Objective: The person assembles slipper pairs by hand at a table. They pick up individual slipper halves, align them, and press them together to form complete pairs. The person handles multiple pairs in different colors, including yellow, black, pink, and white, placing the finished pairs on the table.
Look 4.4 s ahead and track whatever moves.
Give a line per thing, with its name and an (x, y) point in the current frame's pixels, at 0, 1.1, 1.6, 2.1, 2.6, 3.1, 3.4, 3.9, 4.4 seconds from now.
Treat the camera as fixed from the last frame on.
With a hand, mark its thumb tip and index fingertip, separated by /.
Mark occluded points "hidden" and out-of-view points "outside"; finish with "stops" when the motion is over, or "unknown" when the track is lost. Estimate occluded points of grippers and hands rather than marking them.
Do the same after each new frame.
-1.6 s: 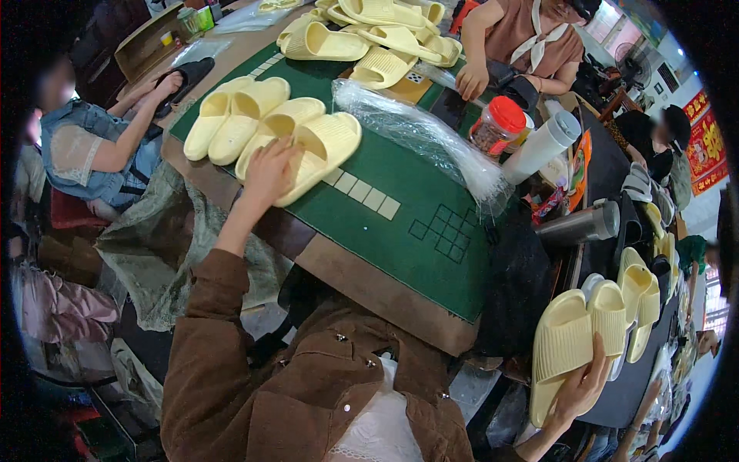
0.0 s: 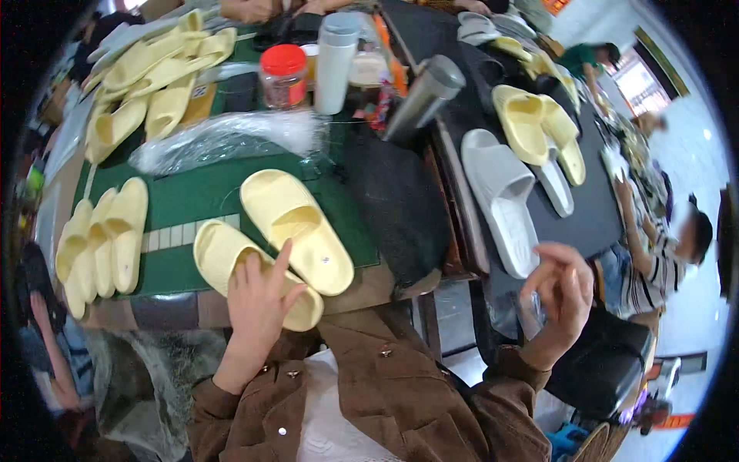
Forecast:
pair of yellow slippers: (275, 249) (216, 233) (214, 233) (217, 239) (208, 242) (73, 254) stops
pair of light grey slippers: (514, 196) (512, 202) (506, 197) (509, 236) (514, 219) (509, 217) (510, 217) (449, 241) (274, 239)
left hand: (303, 287)/(288, 242) (222, 242)/(213, 226) (223, 241)/(214, 225) (228, 241)/(217, 222) (215, 243)/(212, 223) (70, 261)/(66, 242) (78, 262)/(70, 250) (101, 256)/(97, 241) (151, 242)/(153, 225)
right hand: (560, 265)/(528, 242) (539, 207)/(542, 204) (523, 192)/(530, 192) (535, 246)/(533, 228) (535, 233)/(540, 216) (536, 233)/(542, 209) (536, 232)/(541, 212) (477, 253)/(476, 226) (290, 233)/(290, 225)

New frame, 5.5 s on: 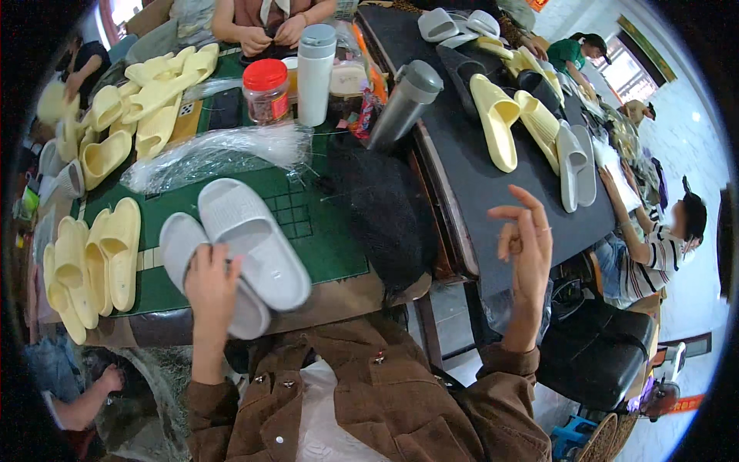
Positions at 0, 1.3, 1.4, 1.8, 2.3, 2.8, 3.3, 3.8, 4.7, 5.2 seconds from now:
pair of light grey slippers: (234, 252) (194, 262) (195, 260) (197, 258) (150, 259) (95, 251) (86, 257) stops
pair of yellow slippers: (516, 124) (501, 114) (500, 119) (519, 179) (511, 193) (515, 190) (419, 225) (264, 253) (284, 257) (286, 257)
left hand: (234, 262)/(222, 251) (192, 261)/(186, 248) (193, 259)/(187, 246) (195, 259)/(190, 248) (150, 267)/(144, 255) (87, 260)/(83, 247) (104, 270)/(96, 257) (186, 253)/(184, 235) (288, 248)/(272, 210) (291, 251)/(270, 217)
right hand: (522, 208)/(508, 190) (508, 110)/(515, 98) (510, 114)/(515, 101) (531, 170)/(529, 160) (519, 174)/(520, 162) (527, 178)/(527, 162) (447, 228)/(448, 193) (274, 246)/(274, 206) (560, 29)/outside (299, 156)/(291, 148)

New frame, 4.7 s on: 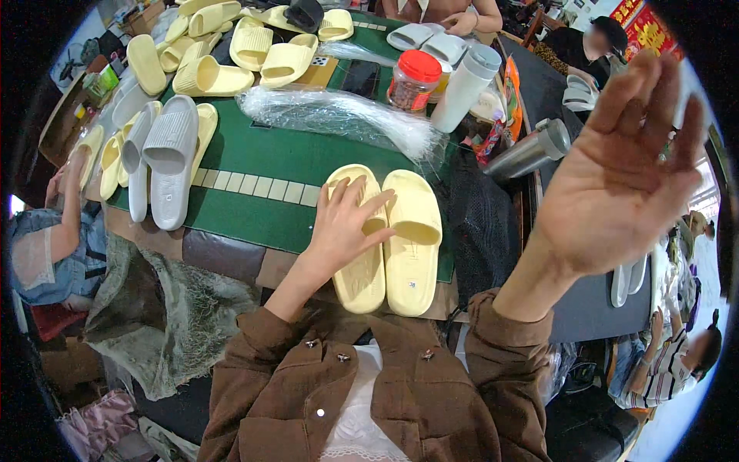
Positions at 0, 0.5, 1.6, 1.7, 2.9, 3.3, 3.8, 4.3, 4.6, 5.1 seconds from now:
thin clear plastic tie: hidden hidden hidden hidden (406, 239) (460, 269) (421, 328) (419, 326) hidden hidden
left hand: (389, 232)/(388, 192) (390, 236)/(383, 197) (386, 238)/(375, 204) (386, 238)/(375, 204) (396, 245)/(397, 237) (370, 274)/(380, 261) (368, 324)/(382, 313) (373, 331)/(385, 320) (358, 286)/(367, 268) (401, 260)/(374, 231)
right hand: (687, 181)/(667, 85) (427, 154)/(418, 143) (395, 170)/(396, 158) (395, 169)/(396, 157) (464, 237)/(423, 252) (514, 235)/(497, 209) (444, 259)/(440, 253) (425, 255)/(423, 248) (412, 251)/(414, 237) (401, 232)/(400, 231)

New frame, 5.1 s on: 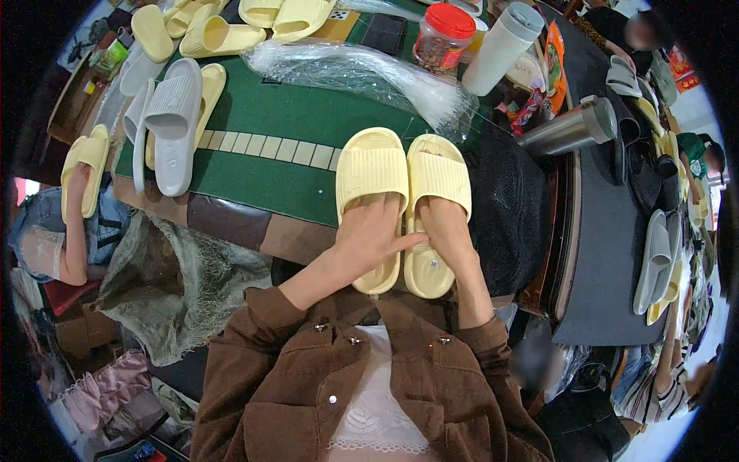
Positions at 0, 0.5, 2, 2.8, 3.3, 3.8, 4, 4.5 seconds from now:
pair of light grey slippers: (656, 259) (656, 259) (656, 259) (656, 259) (656, 259) (660, 255) (656, 255) (621, 265)
left hand: (420, 233)/(393, 198) (416, 227)/(392, 202) (399, 137)/(401, 135) (403, 144)/(400, 142) (397, 140)/(397, 139) stops
right hand: (422, 201)/(421, 200) (440, 186)/(437, 181) (438, 139)/(436, 126) (434, 136)/(434, 136) (555, 171)/(547, 173) (655, 252)/(655, 253) (647, 237)/(648, 239) (594, 291)/(590, 286)

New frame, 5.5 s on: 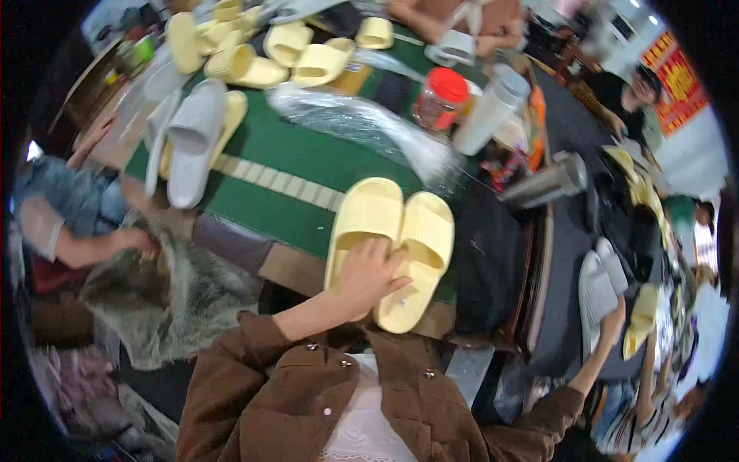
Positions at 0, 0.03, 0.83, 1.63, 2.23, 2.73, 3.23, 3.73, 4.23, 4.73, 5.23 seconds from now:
pair of yellow slippers: (390, 251) (389, 252) (230, 159) (196, 144) stops
pair of light grey slippers: (602, 293) (605, 294) (584, 315) (554, 312) (342, 230) (358, 231) (351, 227) stops
pair of black slippers: (610, 206) (610, 206) (610, 206) (610, 206) (610, 206) (610, 206) (610, 206) (605, 201) (655, 245) (604, 285) (581, 303)
left hand: (401, 284)/(406, 249) (403, 280)/(407, 247) (225, 164)/(233, 151) (229, 171)/(230, 152) (262, 170)/(271, 152) (333, 250)/(344, 206) (346, 249)/(344, 215) (346, 238)/(341, 215) stops
right hand: (607, 310)/(616, 292) (611, 314)/(618, 296) (592, 332)/(596, 317) (569, 318)/(572, 305) (365, 240)/(368, 215) (558, 296)/(545, 276) (605, 277)/(602, 268) (582, 216)/(597, 206) (647, 309)/(647, 304) (608, 378)/(617, 361) (626, 322)/(637, 308)

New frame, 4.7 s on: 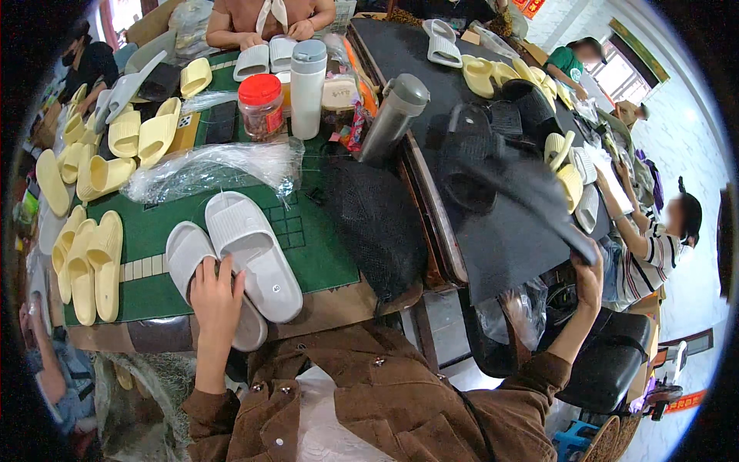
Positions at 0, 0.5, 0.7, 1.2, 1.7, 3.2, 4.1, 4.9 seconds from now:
pair of light grey slippers: (233, 267) (233, 267) (231, 269) (229, 272) (170, 265) (79, 267) stops
pair of black slippers: (502, 179) (485, 210) (485, 210) (485, 210) (492, 237) (281, 264) (269, 258) (262, 268)
left hand: (241, 275)/(227, 258) (240, 275)/(227, 258) (241, 275)/(227, 258) (245, 274)/(234, 259) (180, 268)/(173, 259) (180, 261)/(180, 239) (218, 248)/(204, 220) (235, 255)/(219, 231)
right hand: (576, 259)/(576, 238) (565, 197)/(569, 178) (533, 190)/(530, 157) (531, 209)/(533, 191) (536, 218)/(537, 195) (393, 236)/(398, 231) (322, 244)/(325, 208) (306, 232)/(287, 223)

